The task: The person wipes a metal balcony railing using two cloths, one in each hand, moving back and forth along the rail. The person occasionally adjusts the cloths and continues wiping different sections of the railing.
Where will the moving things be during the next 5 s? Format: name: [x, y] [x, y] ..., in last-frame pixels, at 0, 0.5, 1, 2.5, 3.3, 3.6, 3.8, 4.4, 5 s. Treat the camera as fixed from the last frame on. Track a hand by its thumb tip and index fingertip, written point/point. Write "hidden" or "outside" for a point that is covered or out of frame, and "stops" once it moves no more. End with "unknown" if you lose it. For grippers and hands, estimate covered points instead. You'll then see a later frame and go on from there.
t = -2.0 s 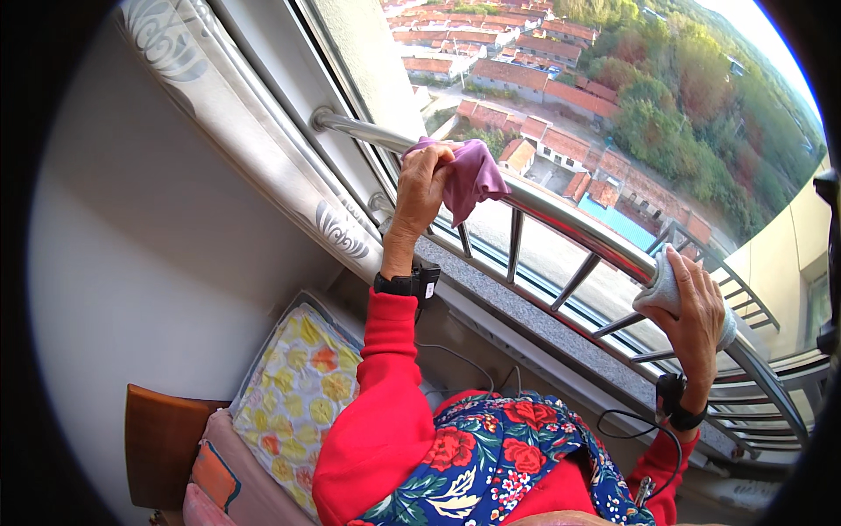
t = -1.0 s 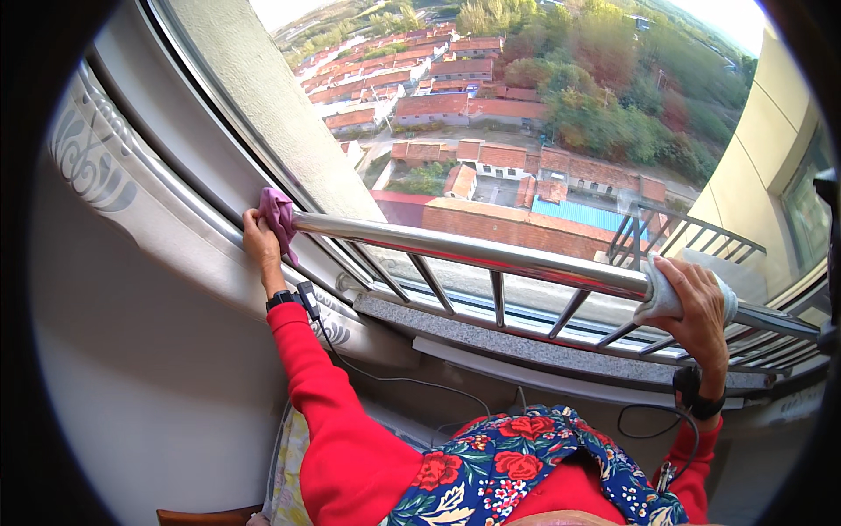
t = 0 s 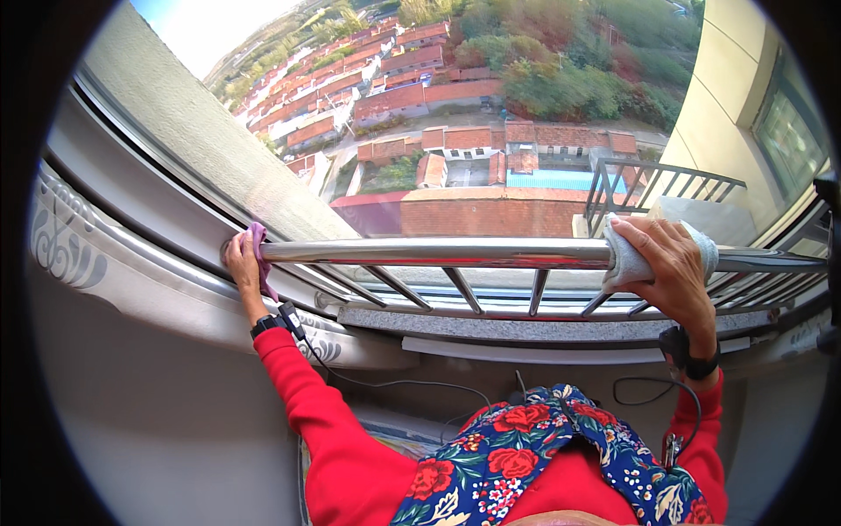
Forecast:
left hand: [247, 231]/[246, 232] [249, 232]/[247, 234] [244, 235]/[241, 229] [255, 252]/[256, 236] [259, 233]/[259, 231] [247, 228]/[250, 228] [255, 224]/[263, 231] stops

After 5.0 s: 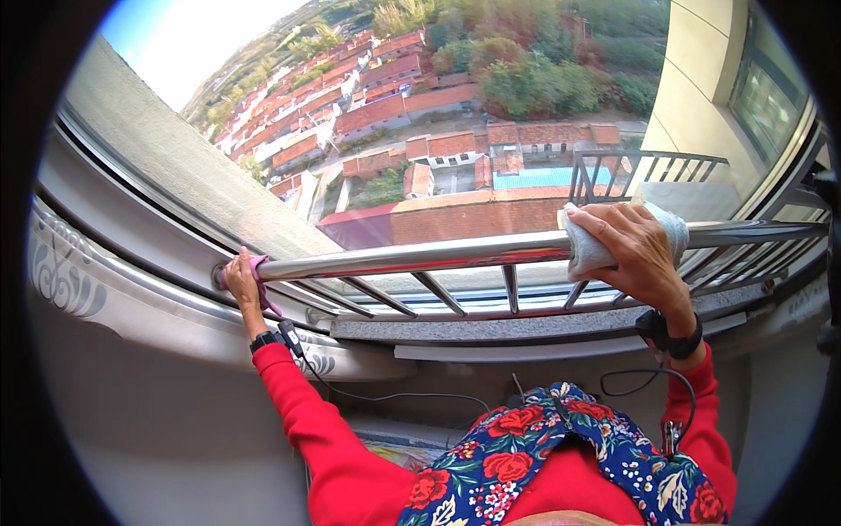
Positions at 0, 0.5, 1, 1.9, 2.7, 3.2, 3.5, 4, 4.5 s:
purple cloth: [259, 275] [257, 273] [256, 272] [239, 269] [241, 267] [266, 268] [299, 267] [328, 272] [331, 270]
left hand: [242, 249]/[249, 258] [241, 250]/[248, 247] [241, 251]/[247, 246] [250, 256]/[247, 252] [252, 278]/[250, 257] [273, 266]/[277, 253] [313, 264]/[317, 244] [309, 238]/[305, 231] [327, 239]/[326, 249]

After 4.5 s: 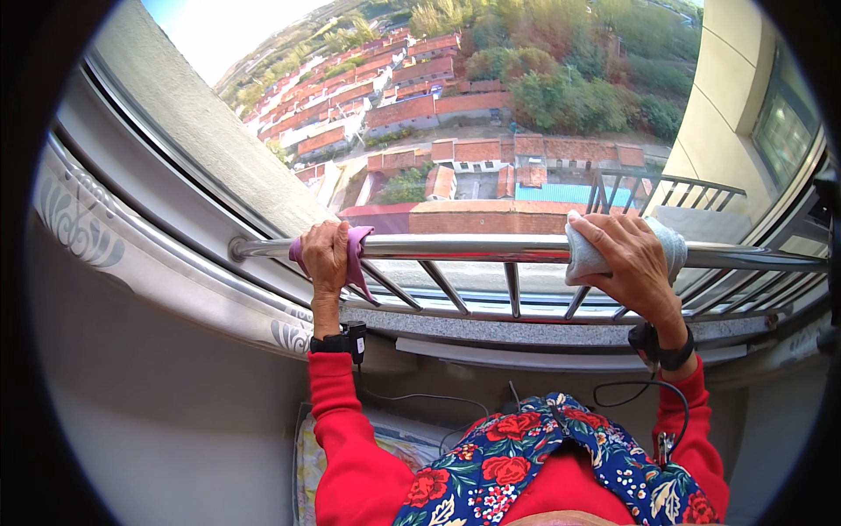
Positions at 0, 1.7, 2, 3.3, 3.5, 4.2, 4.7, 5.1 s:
purple cloth: [344, 254] [424, 246] [462, 248] [460, 245] [468, 249] [490, 250] [344, 250] [282, 252]
light blue cloth: [612, 247] [622, 249] [621, 252] [766, 262] [717, 252] [634, 248] [635, 250] [640, 250]
left hand: [345, 224]/[342, 233] [484, 242]/[484, 225] [524, 241]/[526, 223] [522, 237]/[517, 227] [540, 234]/[535, 223] [565, 246]/[563, 223] [384, 238]/[379, 224] [276, 240]/[270, 230]
right hand: [575, 281]/[574, 220] [569, 280]/[568, 222] [560, 272]/[561, 223] [758, 260]/[766, 236] [698, 267]/[704, 235] [613, 267]/[609, 222] [623, 260]/[618, 220] [619, 270]/[619, 227]

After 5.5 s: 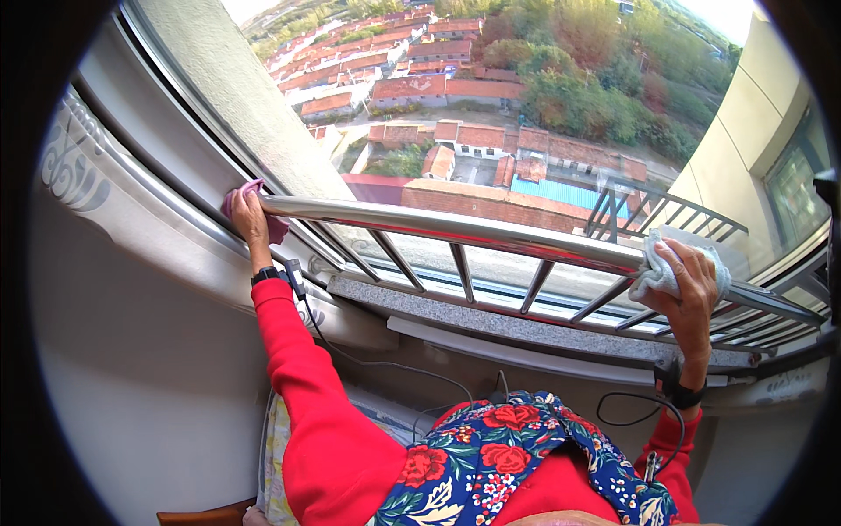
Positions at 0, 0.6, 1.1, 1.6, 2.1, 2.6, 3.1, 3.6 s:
purple cloth: [260, 210] [295, 214] [386, 216] [521, 238] [555, 243] stops
left hand: [248, 189]/[248, 184] [297, 195]/[290, 187] [440, 216]/[434, 202] [594, 257]/[596, 231] [620, 267]/[627, 239] [620, 259]/[625, 227] [622, 255]/[620, 232] [624, 267]/[625, 236]
right hand: [646, 288]/[658, 247] [640, 289]/[654, 247] [635, 285]/[649, 246] [633, 285]/[647, 247] [627, 288]/[642, 245] stops

